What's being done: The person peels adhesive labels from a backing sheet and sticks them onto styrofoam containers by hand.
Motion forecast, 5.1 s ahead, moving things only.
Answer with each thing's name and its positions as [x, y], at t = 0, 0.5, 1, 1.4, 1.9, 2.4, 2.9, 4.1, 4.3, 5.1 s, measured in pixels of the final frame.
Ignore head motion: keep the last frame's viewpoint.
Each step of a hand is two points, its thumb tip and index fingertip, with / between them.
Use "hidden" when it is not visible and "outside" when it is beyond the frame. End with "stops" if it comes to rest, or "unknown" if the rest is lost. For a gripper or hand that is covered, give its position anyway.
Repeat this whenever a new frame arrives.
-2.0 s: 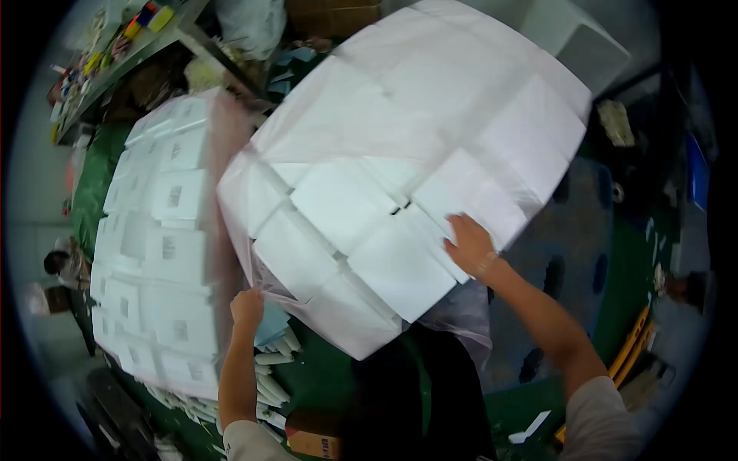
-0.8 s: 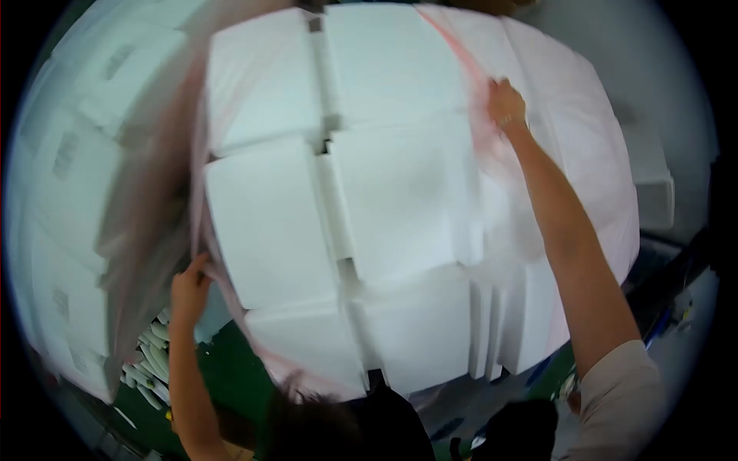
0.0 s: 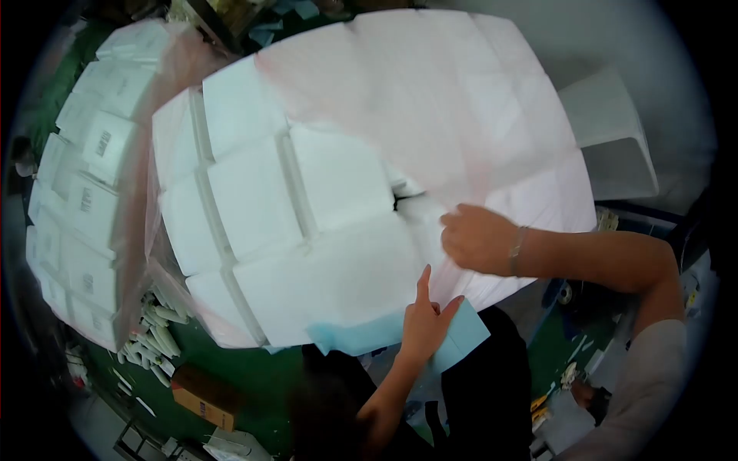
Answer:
pink translucent plastic bag: [444, 133] [442, 133] [473, 112] [492, 126] [486, 125] [548, 81] [540, 87] [543, 74] [534, 77] [558, 140]
blue label backing strip: [392, 332] [426, 336] [427, 353] [471, 328] [511, 312] [546, 342] [546, 339] [580, 247] [585, 241] [610, 273]
left hand: [454, 297]/[429, 269] [473, 301]/[470, 315] [488, 351]/[480, 353] [523, 302]/[512, 304] [542, 296]/[533, 308] [545, 323]/[541, 325] [543, 319]/[536, 324] [571, 218]/[567, 225] [575, 216]/[573, 222] [601, 244]/[597, 250]
right hand: [465, 254]/[465, 249] [432, 229]/[433, 229] outside [534, 241]/[533, 234] [503, 169]/[502, 169] [656, 79]/[654, 69] [565, 117]/[574, 106] [587, 56]/[586, 57] [569, 76]/[567, 71] [606, 250]/[603, 239]

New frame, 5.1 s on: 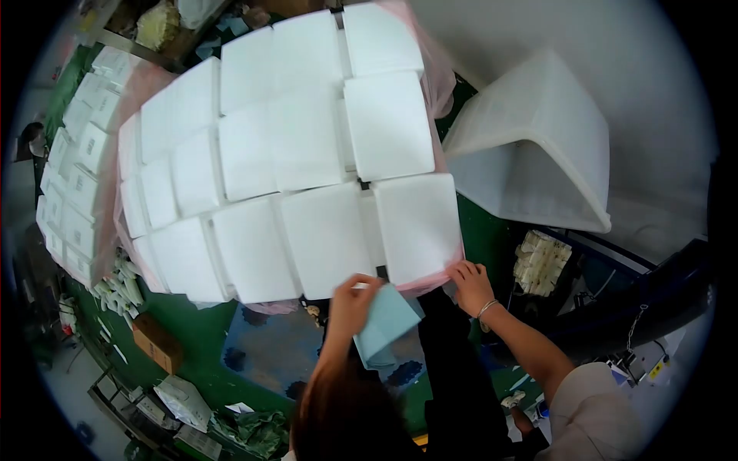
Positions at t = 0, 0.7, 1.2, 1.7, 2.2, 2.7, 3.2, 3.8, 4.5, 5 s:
pink translucent plastic bag: [441, 144] [429, 77] stops
blue label backing strip: [386, 323] [223, 373] [164, 284] [331, 272] [405, 285] [343, 312] [299, 329] [316, 309] [281, 277] [290, 296]
white printed label: hidden hidden hidden hidden hidden hidden [317, 327] [320, 305] [420, 206] [418, 207]
left hand: [374, 281]/[375, 287] [152, 339]/[182, 363] [154, 250]/[165, 256] [246, 203]/[247, 197] [322, 268]/[316, 262] [331, 337]/[330, 320] [300, 332]/[307, 316] [314, 312]/[315, 294] [246, 313]/[245, 308] [272, 311]/[273, 304]
right hand: [458, 290]/[451, 276] [273, 352]/[264, 352] [163, 324]/[176, 308] [491, 290]/[509, 269] [475, 295]/[512, 262] [395, 291]/[428, 266] [329, 321]/[326, 315] [327, 300]/[334, 297] [397, 235]/[399, 220] [394, 192]/[389, 187]

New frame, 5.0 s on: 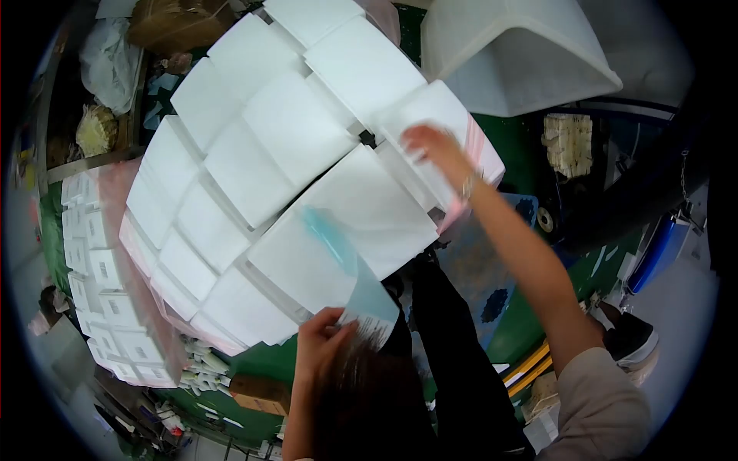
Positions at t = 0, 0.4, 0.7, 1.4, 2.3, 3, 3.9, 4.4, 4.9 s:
blue label backing strip: [363, 300] [360, 328] [337, 365] [339, 397] [367, 346] [362, 342] [417, 343] [415, 334] [408, 315]
white printed label: hidden hidden [352, 336] [363, 365] [399, 329] [386, 213] [385, 224] stops
white printed label: hidden hidden hidden hidden hidden hidden [431, 324] [430, 315] [454, 286]
left hand: [354, 324]/[351, 316] [343, 344]/[341, 335] [332, 369]/[331, 350] [341, 390]/[351, 378] [322, 371]/[321, 362] [345, 338]/[345, 333] [420, 328]/[420, 322] [419, 310]/[424, 299] [406, 299]/[411, 296]
right hand: [411, 142]/[403, 138] [370, 312]/[358, 295] [335, 363]/[336, 347] [369, 384]/[348, 390] [403, 334]/[402, 324] [375, 223]/[392, 187] [433, 328]/[438, 313] [459, 298]/[447, 287] [475, 285]/[475, 283]

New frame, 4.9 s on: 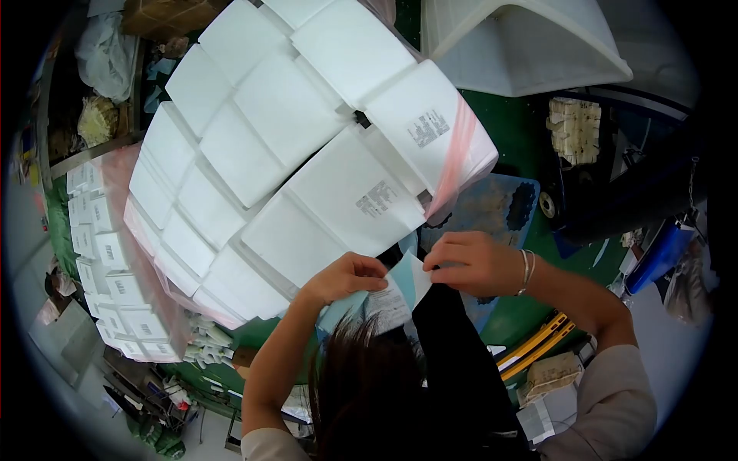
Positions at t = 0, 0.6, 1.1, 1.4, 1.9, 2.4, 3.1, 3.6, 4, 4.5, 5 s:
blue label backing strip: [378, 302] [343, 230] [326, 251] [325, 250] [324, 250] [321, 244] [282, 329] [268, 306] [295, 242] [294, 219] [298, 227]
white printed label: [417, 280] [413, 183] [389, 206] [371, 194] [365, 179] [369, 185] [367, 162] stops
white printed label: hidden hidden hidden hidden hidden hidden hidden [237, 297] [276, 225] [314, 170] [346, 62]
left hand: [381, 285]/[387, 282] [402, 214]/[397, 184] [386, 237]/[382, 210] [386, 236]/[381, 211] [383, 234]/[381, 209] [380, 230]/[378, 204] [279, 329]/[273, 297] [272, 287]/[272, 271] [295, 245]/[296, 225] [274, 224]/[273, 209] [266, 266]/[263, 256]
right hand: [444, 279]/[443, 277] [419, 165]/[404, 157] [391, 196]/[376, 190] [387, 197]/[369, 184] [353, 155]/[337, 138] [351, 152]/[354, 154] [289, 304]/[283, 291] [260, 281]/[266, 262] [306, 210]/[307, 207] [331, 156]/[332, 161] [334, 100]/[335, 85]

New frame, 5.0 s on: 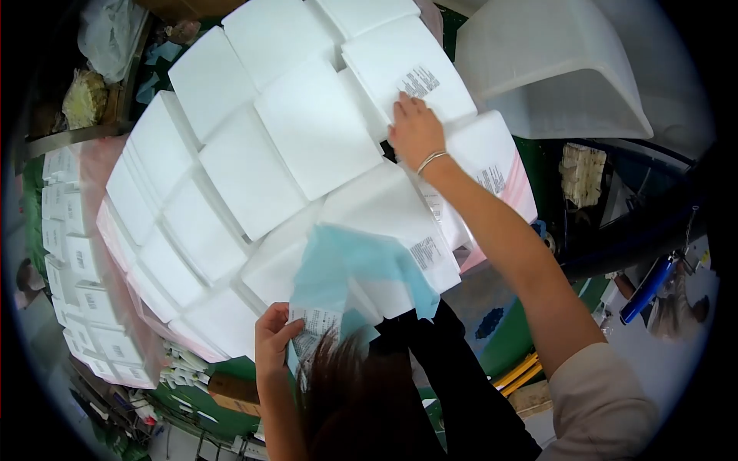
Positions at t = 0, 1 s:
blue label backing strip: [346, 277] [334, 439]
white printed label: [417, 83] [280, 160]
left hand: [303, 324]/[298, 311] [225, 400]/[249, 397]
right hand: [393, 124]/[398, 107] [400, 416]/[405, 393]

